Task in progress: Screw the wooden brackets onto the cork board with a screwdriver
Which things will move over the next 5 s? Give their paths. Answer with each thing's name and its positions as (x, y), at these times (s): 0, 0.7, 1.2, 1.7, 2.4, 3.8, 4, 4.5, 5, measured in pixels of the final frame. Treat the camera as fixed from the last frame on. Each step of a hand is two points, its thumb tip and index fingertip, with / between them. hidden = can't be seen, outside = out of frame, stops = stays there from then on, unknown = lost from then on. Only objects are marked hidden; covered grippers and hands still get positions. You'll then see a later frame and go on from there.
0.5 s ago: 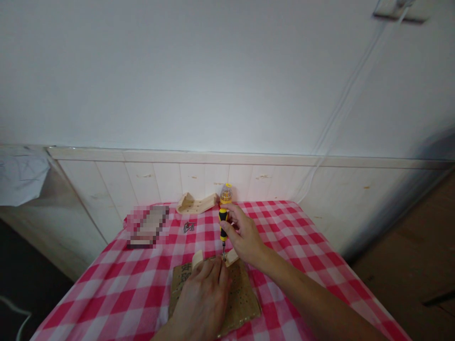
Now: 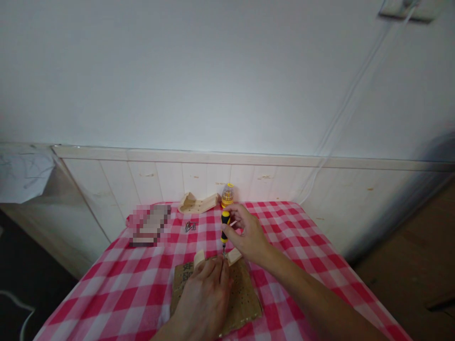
right hand: (224, 225)/(222, 213) (226, 225)/(215, 212) (222, 226)/(217, 213) (222, 227)/(217, 214) (219, 226)/(216, 214) (224, 229)/(212, 212) (222, 230)/(212, 212) (223, 231)/(209, 214) (221, 229)/(214, 212)

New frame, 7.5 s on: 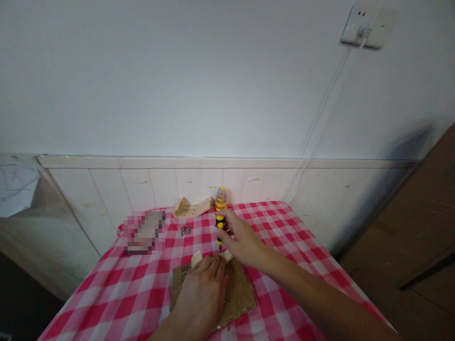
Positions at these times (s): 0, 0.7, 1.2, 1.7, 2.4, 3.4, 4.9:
yellow and black screwdriver: (220, 230) (222, 234) (223, 234) (221, 235) (220, 236) (218, 239) (220, 240)
left hand: (221, 271)/(227, 264) (222, 272)/(227, 268) (221, 273)/(228, 268) (223, 275)/(228, 273) (222, 272)/(227, 269) (217, 278)/(225, 276) (225, 279)/(223, 274)
right hand: (218, 231)/(213, 219) (219, 235)/(218, 215) (223, 237)/(219, 216) (223, 238)/(216, 216) (224, 237)/(215, 217) (220, 244)/(211, 221) (222, 244)/(214, 225)

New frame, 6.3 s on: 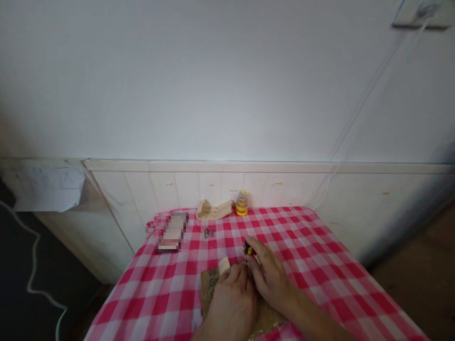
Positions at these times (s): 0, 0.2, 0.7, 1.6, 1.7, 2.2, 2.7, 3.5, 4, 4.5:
right hand: (252, 256)/(245, 237) (251, 256)/(244, 238) (250, 253)/(245, 233) (251, 250)/(246, 228) (251, 250)/(247, 226) (247, 254)/(243, 231) (247, 258)/(241, 235) (250, 255)/(242, 234) (247, 250)/(244, 229) (249, 251)/(245, 230)

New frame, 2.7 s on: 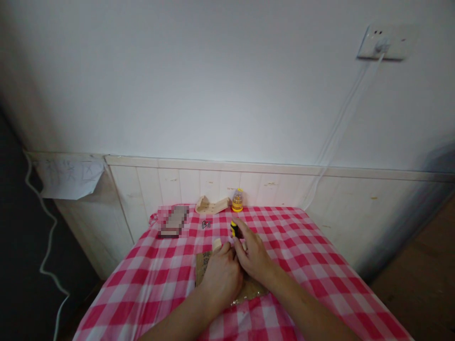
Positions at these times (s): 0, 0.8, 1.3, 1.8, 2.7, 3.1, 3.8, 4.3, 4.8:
left hand: (240, 264)/(244, 259) (238, 264)/(243, 258) (241, 259)/(243, 256) (241, 259)/(243, 259) (238, 260)/(242, 255) (227, 258)/(236, 254) (228, 262)/(239, 255) stops
right hand: (236, 238)/(231, 217) (238, 235)/(232, 216) (237, 232)/(235, 214) (238, 233)/(235, 214) (236, 232)/(234, 213) (238, 233)/(235, 212) (240, 233)/(236, 209) (240, 233)/(235, 211) (240, 233)/(234, 212)

